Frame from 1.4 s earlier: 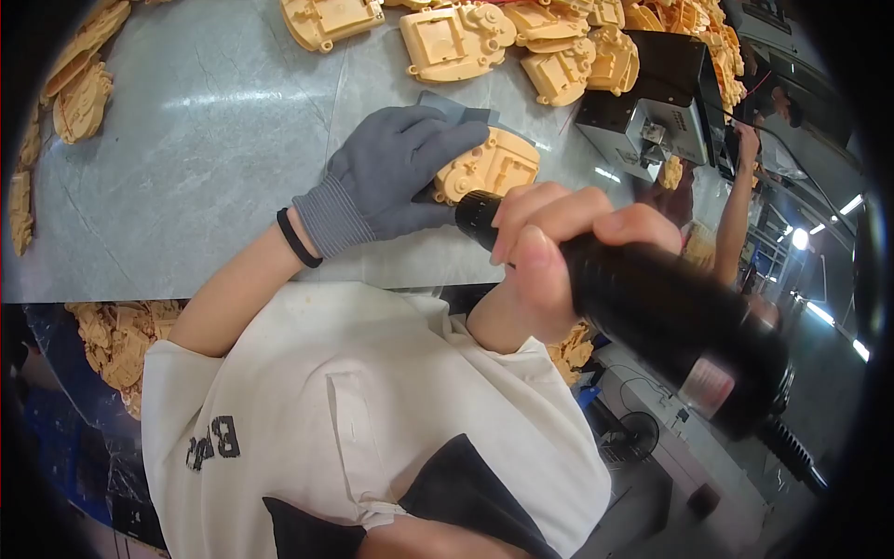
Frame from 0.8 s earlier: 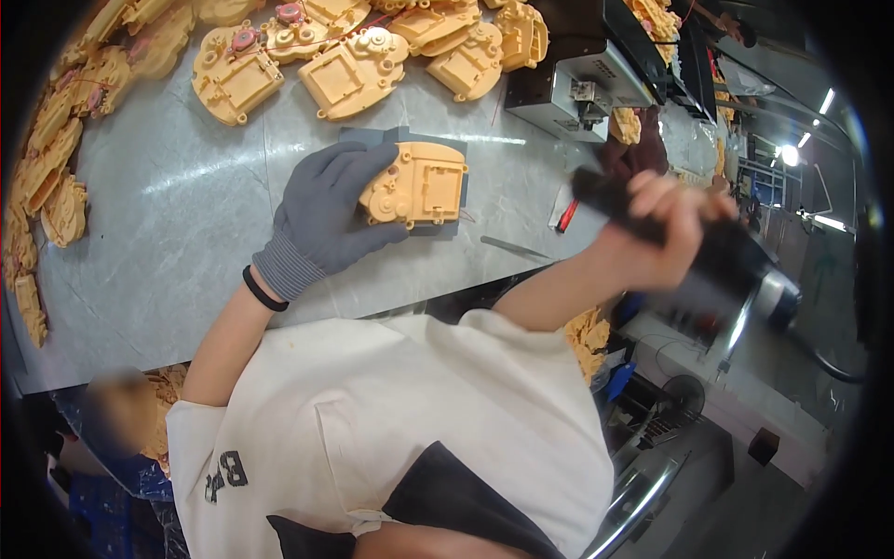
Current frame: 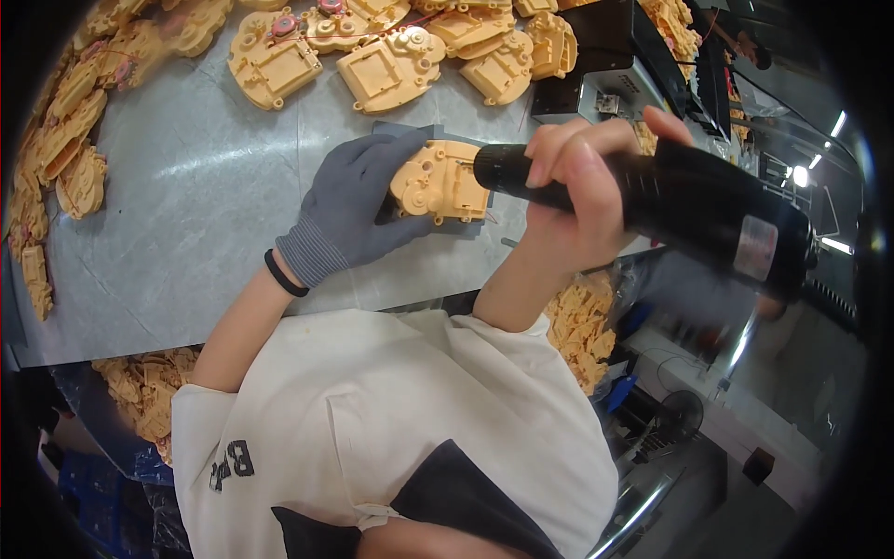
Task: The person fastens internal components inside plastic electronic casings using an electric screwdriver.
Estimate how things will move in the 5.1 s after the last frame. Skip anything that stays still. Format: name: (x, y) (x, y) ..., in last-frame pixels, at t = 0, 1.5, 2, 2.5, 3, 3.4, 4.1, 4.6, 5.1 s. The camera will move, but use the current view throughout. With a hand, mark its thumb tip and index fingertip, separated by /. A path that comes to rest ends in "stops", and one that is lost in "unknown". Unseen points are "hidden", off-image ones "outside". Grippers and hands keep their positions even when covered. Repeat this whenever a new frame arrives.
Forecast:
black electric screwdriver: (657, 196) (672, 272) (607, 196) (611, 238) (611, 270) (603, 260) (607, 280) (602, 267) (711, 164)
tan plastic casing: (440, 182) (116, 337) (154, 341) hidden hidden hidden hidden hidden hidden
tan plastic casing: (272, 59) (272, 59) (272, 59) (272, 59) (273, 122) (301, 122) (429, 171) (435, 182) (441, 177)
left hand: (424, 216)/(422, 135) (117, 351)/(88, 346) (173, 358)/(121, 367) (225, 115)/(258, 34) (272, 192)/(253, 107) (273, 135)/(285, 91) (408, 176)/(403, 138) (421, 157)/(450, 100) (444, 210)/(469, 131)
right hand: (582, 149)/(655, 104) (698, 270)/(711, 257) (633, 179)/(646, 156) (634, 228)/(648, 202) (623, 253)/(638, 236) (610, 247)/(628, 224) (612, 264)/(629, 246) (601, 251)/(621, 230) (714, 131)/(733, 142)

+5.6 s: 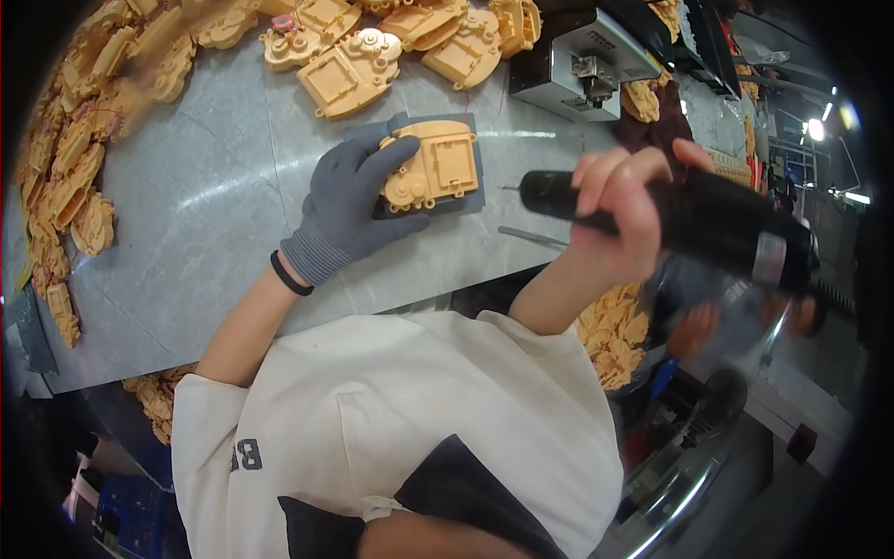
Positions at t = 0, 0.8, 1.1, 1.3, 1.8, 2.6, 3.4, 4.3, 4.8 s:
black electric screwdriver: (670, 217) (616, 190) (611, 173) (621, 176) (690, 85) (562, 240) (529, 205) (729, 143) (689, 144)
tan plastic casing: (427, 166) (431, 167) (433, 164) (430, 166) (427, 166) (434, 165) (432, 161) (448, 158) (432, 162)
left hand: (413, 213)/(410, 144) (412, 212)/(419, 143) (414, 209)/(420, 142) (414, 211)/(418, 142) (407, 214)/(408, 144) (415, 211)/(413, 138) (424, 213)/(416, 137) (462, 186)/(478, 131) (413, 207)/(394, 120)
right hand: (622, 177)/(685, 130) (532, 151)/(606, 117) (528, 141)/(590, 100) (506, 153)/(571, 104) (663, 51)/(689, 55) (497, 203)/(610, 139) (424, 177)/(517, 123) (716, 100)/(746, 108) (649, 101)/(683, 90)

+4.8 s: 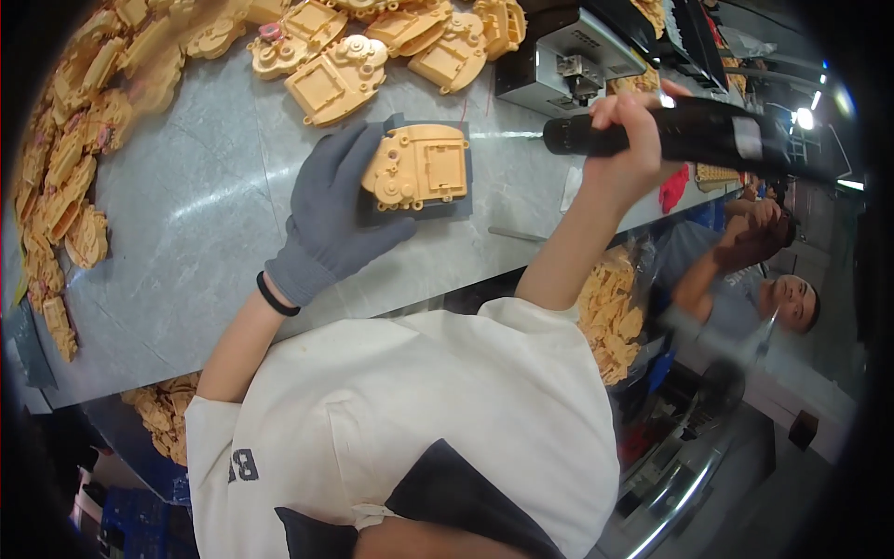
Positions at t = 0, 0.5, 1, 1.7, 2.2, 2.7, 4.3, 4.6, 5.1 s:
black electric screwdriver: (670, 134) (578, 72) (616, 110) (632, 145) (526, 29) (519, 49) (573, 159) (556, 155) (567, 188)
tan plastic casing: (416, 166) (409, 169) (406, 165) (413, 166) (409, 170) (409, 167) (135, 370) hidden hidden
tan plastic casing: (87, 235) (87, 235) (87, 235) (87, 235) (87, 235) (87, 235) (87, 235) (87, 235) (210, 207)
left hand: (399, 211)/(376, 126) (403, 209)/(378, 134) (400, 214)/(374, 130) (404, 208)/(384, 130) (402, 209)/(385, 131) (405, 208)/(386, 128) (159, 395)/(132, 399) (142, 393)/(124, 421) (216, 224)/(177, 196)
right hand: (628, 94)/(663, 81) (441, 51)/(496, 17) (565, 66)/(615, 30) (565, 108)/(628, 45) (400, 50)/outside (420, 52)/(471, 6) (591, 147)/(591, 104) (560, 131)/(580, 111) (538, 157)/(585, 146)

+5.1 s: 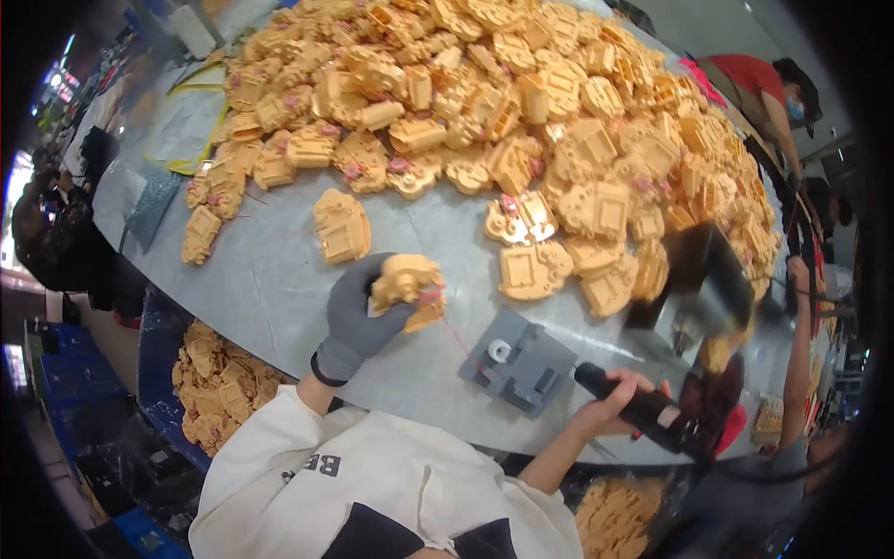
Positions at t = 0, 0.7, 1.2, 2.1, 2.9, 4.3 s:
black electric screwdriver: (640, 405) (647, 401) (644, 400) (643, 397) (752, 370) (721, 411)
tan plastic casing: (408, 289) (526, 358) (534, 354) (526, 357) (511, 351) (529, 352)
left hand: (402, 302)/(389, 262) (485, 341)/(487, 345) (511, 379)/(556, 351) (480, 354)/(535, 343) (489, 375)/(508, 337) (503, 377)/(528, 330)
right hand: (631, 378)/(665, 379) (638, 370)/(670, 374) (636, 365)/(671, 371) (638, 368)/(671, 371) (756, 342)/(778, 346) (717, 372)/(755, 360)

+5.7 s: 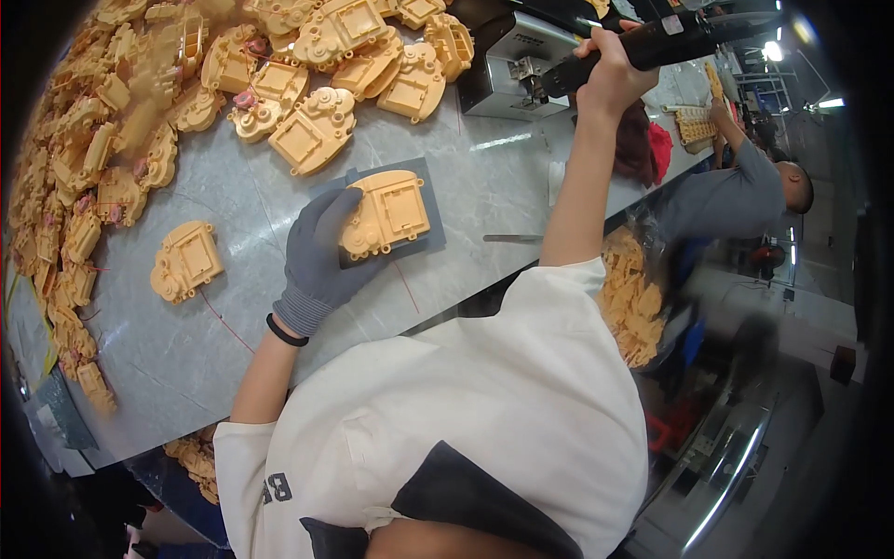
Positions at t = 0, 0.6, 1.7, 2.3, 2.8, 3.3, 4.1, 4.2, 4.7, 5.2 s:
black electric screwdriver: (629, 53) (607, 48) (620, 90) (647, 61) (623, 58) (611, 53) (627, 58) (631, 63) (604, 49) (634, 125)
right hand: (594, 28)/(615, 25) (592, 21)/(595, 27) (584, 60)/(606, 54) (619, 26)/(625, 30) (607, 30)/(622, 28) (585, 32)/(598, 28) (607, 33)/(624, 32) (615, 33)/(620, 35) (594, 23)/(599, 28) (586, 108)/(615, 62)

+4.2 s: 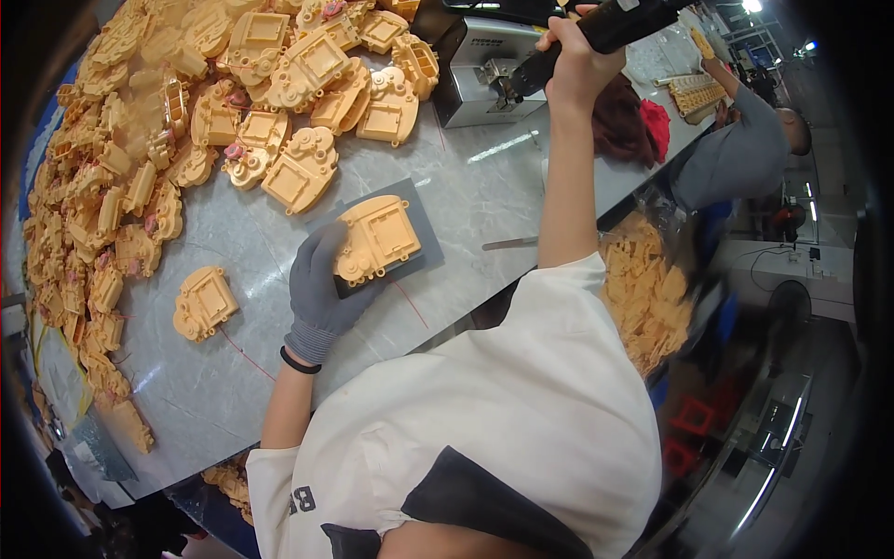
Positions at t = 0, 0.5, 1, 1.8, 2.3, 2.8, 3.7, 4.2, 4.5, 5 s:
black electric screwdriver: (590, 39) (560, 32) (598, 105) (457, 239) (434, 228) (641, 148) (584, 71) (591, 33) (560, 80) (442, 259)
left hand: (377, 278)/(343, 226) (376, 276)/(341, 226) (377, 279)/(342, 227) (379, 275)/(345, 220) (383, 275)/(346, 221) (381, 276)/(351, 219) (381, 270)/(340, 216) (382, 271)/(342, 212) (382, 268)/(339, 216) (382, 270)/(337, 208)
right hand: (566, 13)/(571, 13) (543, 8)/(549, 11) (542, 99)/(565, 42) (397, 249)/(420, 171) (407, 239)/(402, 170) (632, 108)/(649, 63) (538, 57)/(559, 34) (553, 11)/(572, 5) (522, 76)/(539, 54) (363, 281)/(377, 204)

